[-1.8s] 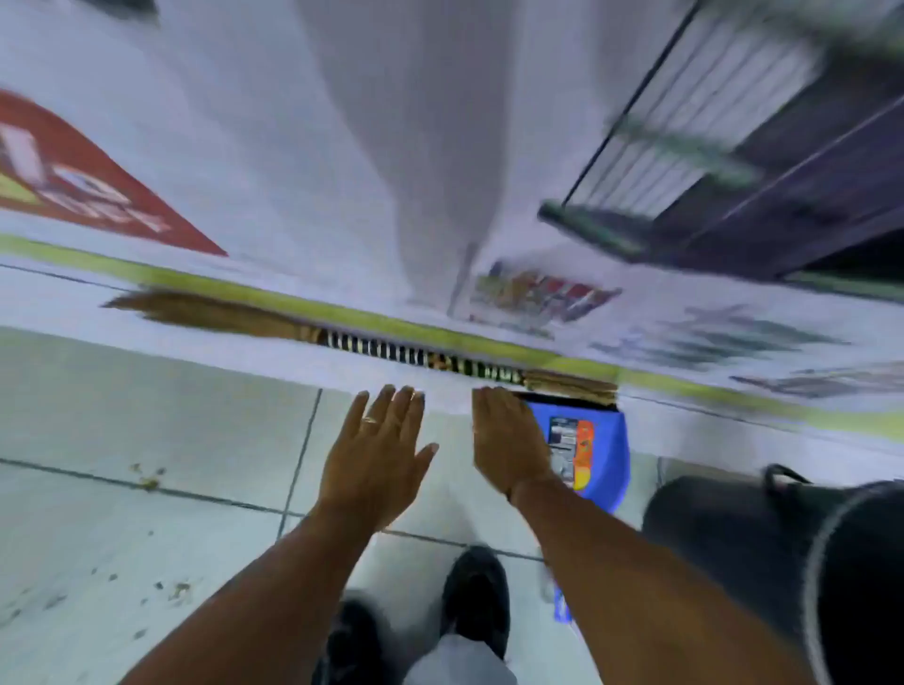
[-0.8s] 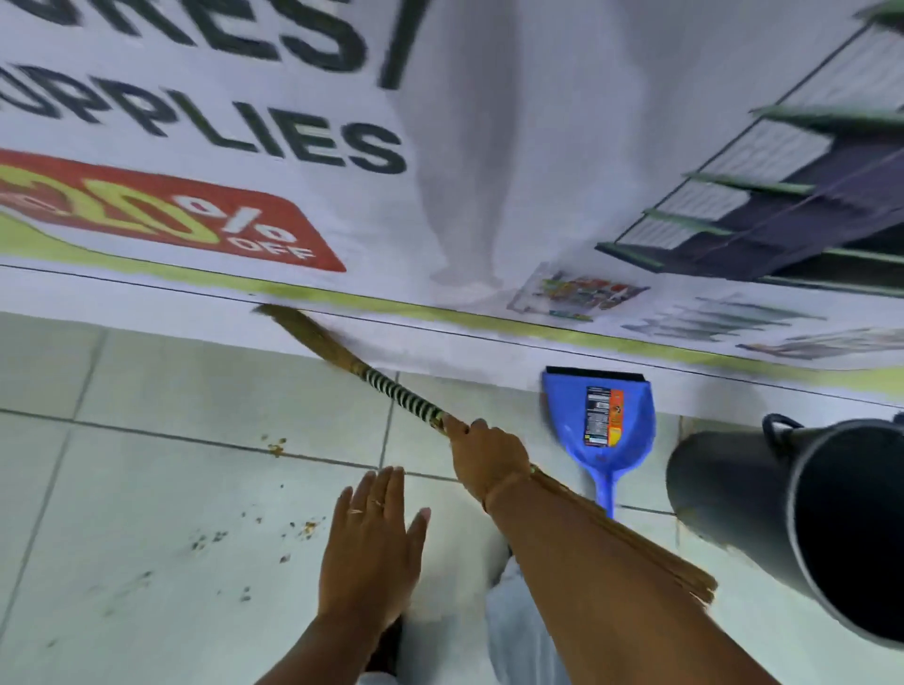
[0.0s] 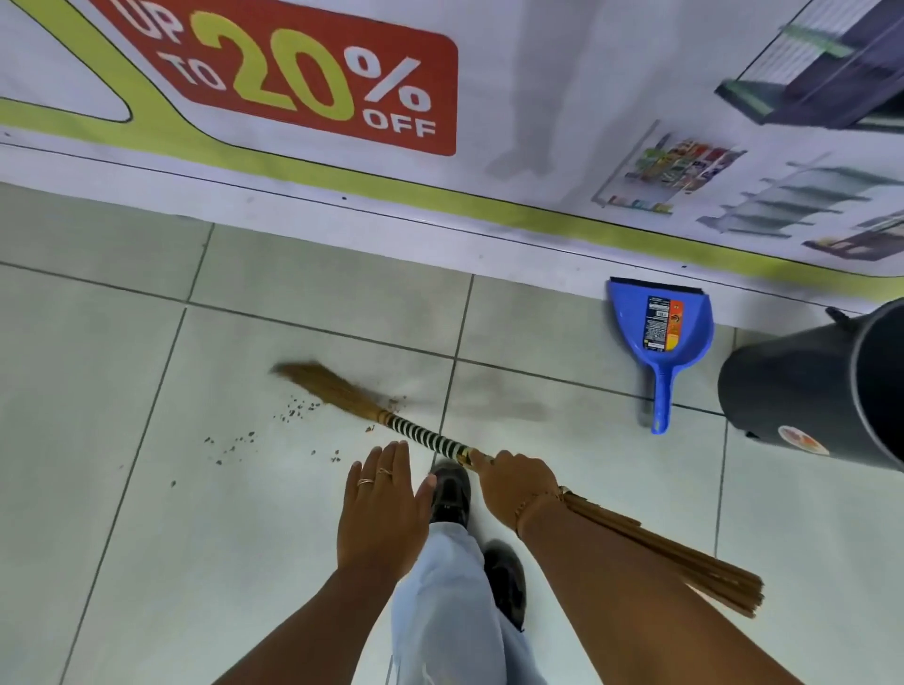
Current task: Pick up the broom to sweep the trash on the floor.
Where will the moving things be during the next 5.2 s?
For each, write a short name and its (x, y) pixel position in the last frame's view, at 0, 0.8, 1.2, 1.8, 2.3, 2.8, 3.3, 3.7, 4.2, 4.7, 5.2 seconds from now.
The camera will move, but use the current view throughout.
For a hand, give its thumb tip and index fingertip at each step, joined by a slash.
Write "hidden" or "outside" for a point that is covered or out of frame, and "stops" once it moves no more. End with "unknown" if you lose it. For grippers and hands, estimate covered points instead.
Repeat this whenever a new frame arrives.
straw broom with striped handle: (428, 438) (447, 592) (310, 632) (223, 671) outside outside (142, 680) (148, 619) (238, 549) (171, 665) outside
pile of brown trash crumbs: (294, 418) (274, 501) (242, 482) (249, 449) (249, 449) (249, 449) (260, 433) (273, 427) stops
left hand: (435, 473)/(399, 443) (389, 610)/(352, 549) outside/(226, 621) outside/(128, 649) outside outside outside outside outside/(123, 639) outside outside
right hand: (491, 469)/(474, 443) (494, 612)/(498, 593) (367, 649)/(380, 624) outside/(340, 643) outside outside outside/(227, 678) (232, 656)/(268, 598) (312, 571)/(330, 549) outside/(284, 646) outside

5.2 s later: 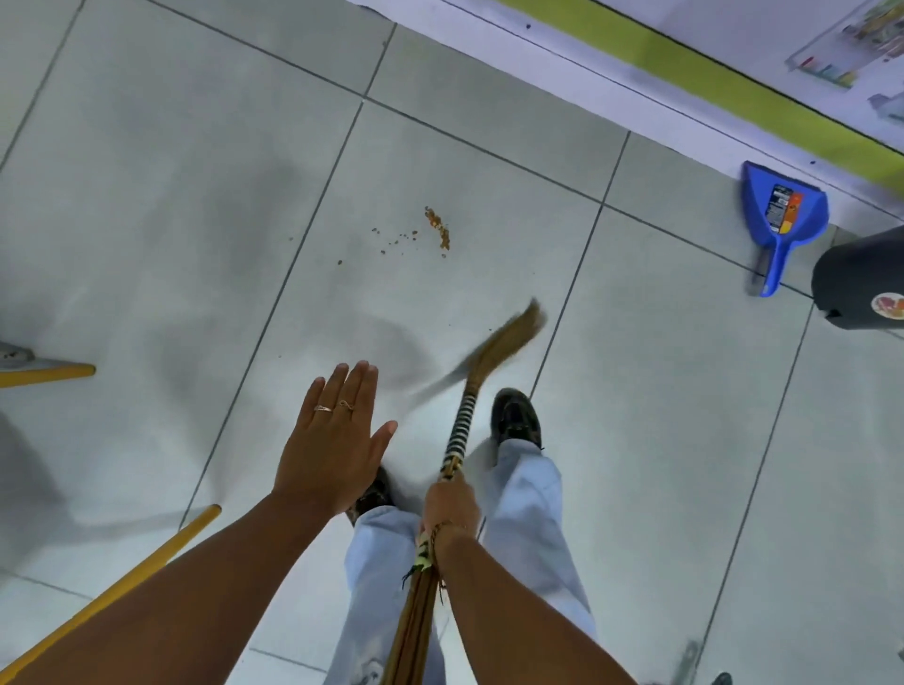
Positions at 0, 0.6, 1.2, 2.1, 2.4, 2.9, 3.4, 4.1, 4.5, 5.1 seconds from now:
straw broom with striped handle: (460, 428) (405, 361) (516, 361) (489, 297) (335, 356) (337, 344) (378, 367) (208, 284) (263, 320) (252, 412)
left hand: (393, 410)/(357, 381) (327, 393)/(296, 343) (401, 371)/(369, 332) (419, 364)/(378, 337) (388, 388)/(359, 370) (303, 405)/(273, 388) (295, 402)/(265, 390) (120, 353)/(107, 347) (103, 345)/(92, 335) (211, 402)/(187, 385)
right hand: (444, 484)/(443, 480) (384, 400)/(380, 404) (509, 406)/(509, 408) (500, 378)/(503, 352) (402, 421)/(399, 406) (360, 384)/(363, 392) (395, 432)/(391, 435) (214, 319)/(222, 328) (247, 364)/(254, 378) (289, 494)/(300, 459)

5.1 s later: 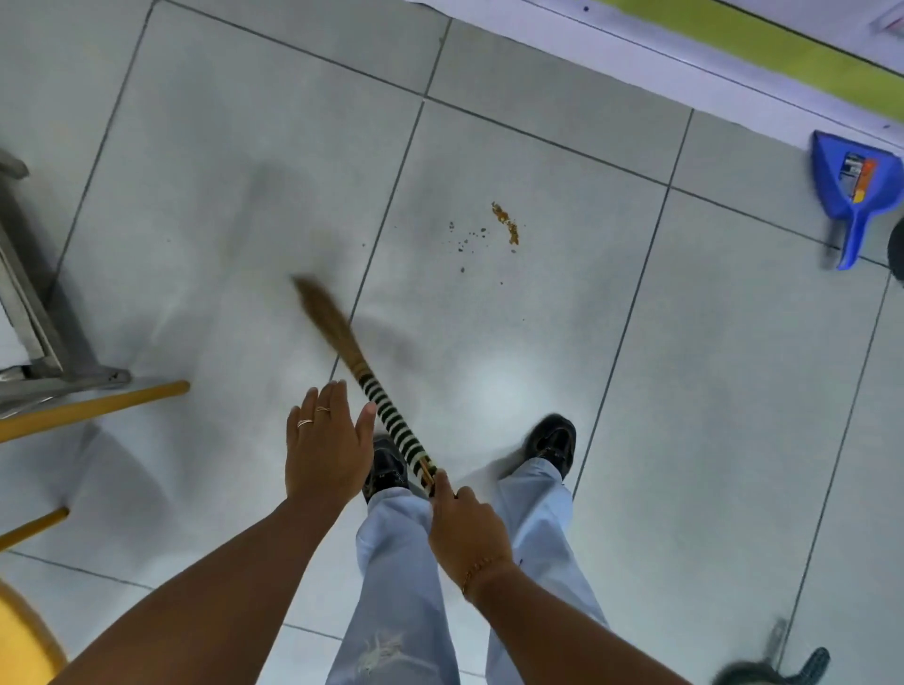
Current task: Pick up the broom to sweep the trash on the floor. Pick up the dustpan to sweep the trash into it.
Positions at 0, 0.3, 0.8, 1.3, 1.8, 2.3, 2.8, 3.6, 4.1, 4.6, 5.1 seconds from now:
straw broom with striped handle: (394, 421) (476, 421) (527, 347) (590, 311) (622, 350) (483, 368) (459, 292) (608, 281) (876, 300) outside outside
pile of brown trash crumbs: (504, 225) (504, 225) (504, 225) (517, 229) (516, 222) (516, 222) (504, 215) (490, 194) stops
left hand: (371, 415)/(340, 400) (437, 419)/(402, 402) (506, 395)/(472, 365) (549, 400)/(516, 368) (565, 373)/(531, 339) (435, 325)/(413, 286) (413, 261)/(392, 229) (565, 297)/(537, 258) (828, 330)/(790, 288) outside outside
right hand: (445, 498)/(442, 464) (512, 455)/(513, 453) (555, 384)/(552, 390) (618, 363)/(613, 354) (609, 429)/(617, 399) (462, 398)/(451, 404) (443, 318)/(434, 328) (581, 338)/(583, 335) (841, 360)/(808, 386) outside outside

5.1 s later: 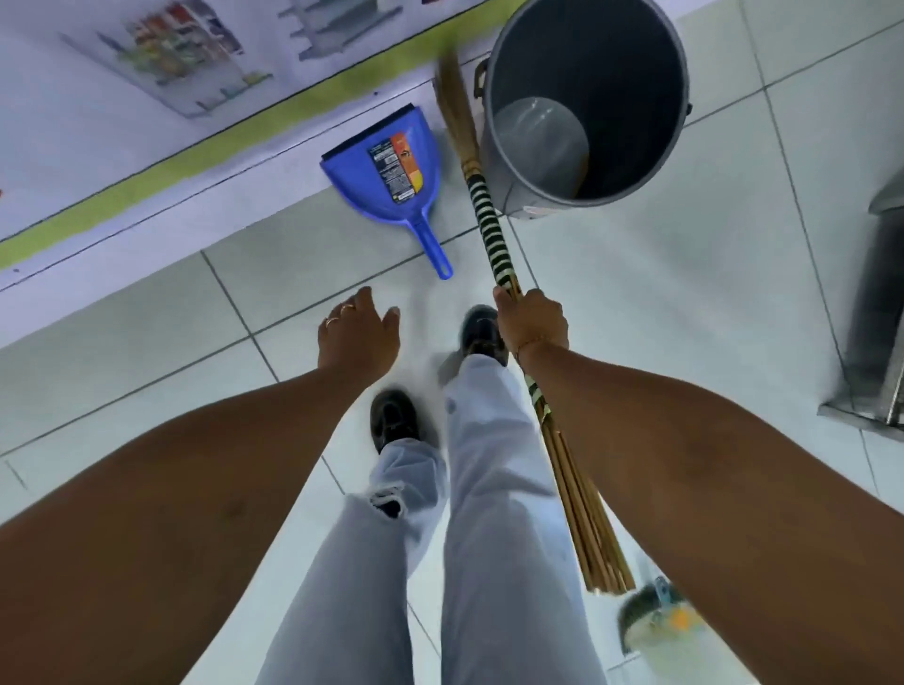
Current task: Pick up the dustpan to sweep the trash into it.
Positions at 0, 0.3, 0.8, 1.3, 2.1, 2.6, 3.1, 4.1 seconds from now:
straw broom with striped handle: (492, 233) (498, 225) (487, 260) (486, 250) (376, 442) (215, 600) (178, 587) (273, 528)
blue plastic dustpan: (388, 172) (388, 172) (390, 184) (388, 208) (291, 373) (105, 575) (77, 631) (136, 566)
pile of brown trash crumbs: (128, 479) (128, 479) (128, 479) (128, 479) (128, 479) (128, 479) (128, 479) (149, 557)
left hand: (390, 308)/(361, 290) (426, 255)/(398, 242) (442, 246)/(409, 245) (420, 290)/(404, 287) (287, 515)/(264, 484) (116, 679)/(90, 678) outside (136, 633)/(103, 616)
right hand: (503, 285)/(520, 306) (511, 270)/(527, 273) (500, 306)/(511, 311) (496, 302)/(506, 303) (370, 488)/(395, 479) (226, 641)/(260, 624) (195, 621)/(216, 604) (293, 548)/(291, 526)

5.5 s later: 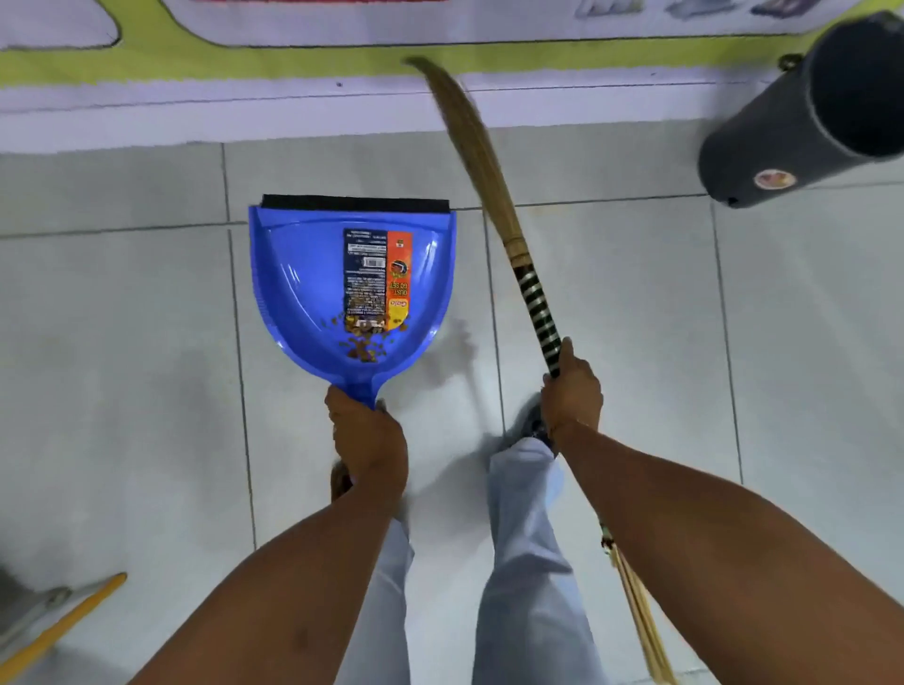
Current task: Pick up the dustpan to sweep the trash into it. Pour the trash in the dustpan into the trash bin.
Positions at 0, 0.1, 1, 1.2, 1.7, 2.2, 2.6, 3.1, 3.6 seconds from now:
straw broom with striped handle: (540, 319) (614, 301) (857, 169) (870, 174) outside outside (835, 118) (603, 86) (536, 75)
blue plastic dustpan: (355, 287) (414, 252) (825, 62) (900, 58) outside outside outside (531, 96) (557, 133)
pile of brown trash crumbs: (363, 340) (409, 315) (698, 157) (757, 149) hidden hidden hidden hidden hidden
left hand: (387, 397)/(347, 382) (447, 371)/(404, 357) (782, 133)/(760, 110) (850, 104)/(836, 66) outside outside (803, 77)/(792, 55) (545, 174)/(528, 164) (563, 181)/(551, 177)
right hand: (561, 373)/(580, 333) (611, 358)/(631, 322) (861, 214)/(844, 204) (887, 208)/(859, 211) outside/(902, 192) outside (857, 153)/(826, 151) (618, 99)/(602, 98) (589, 94)/(574, 90)

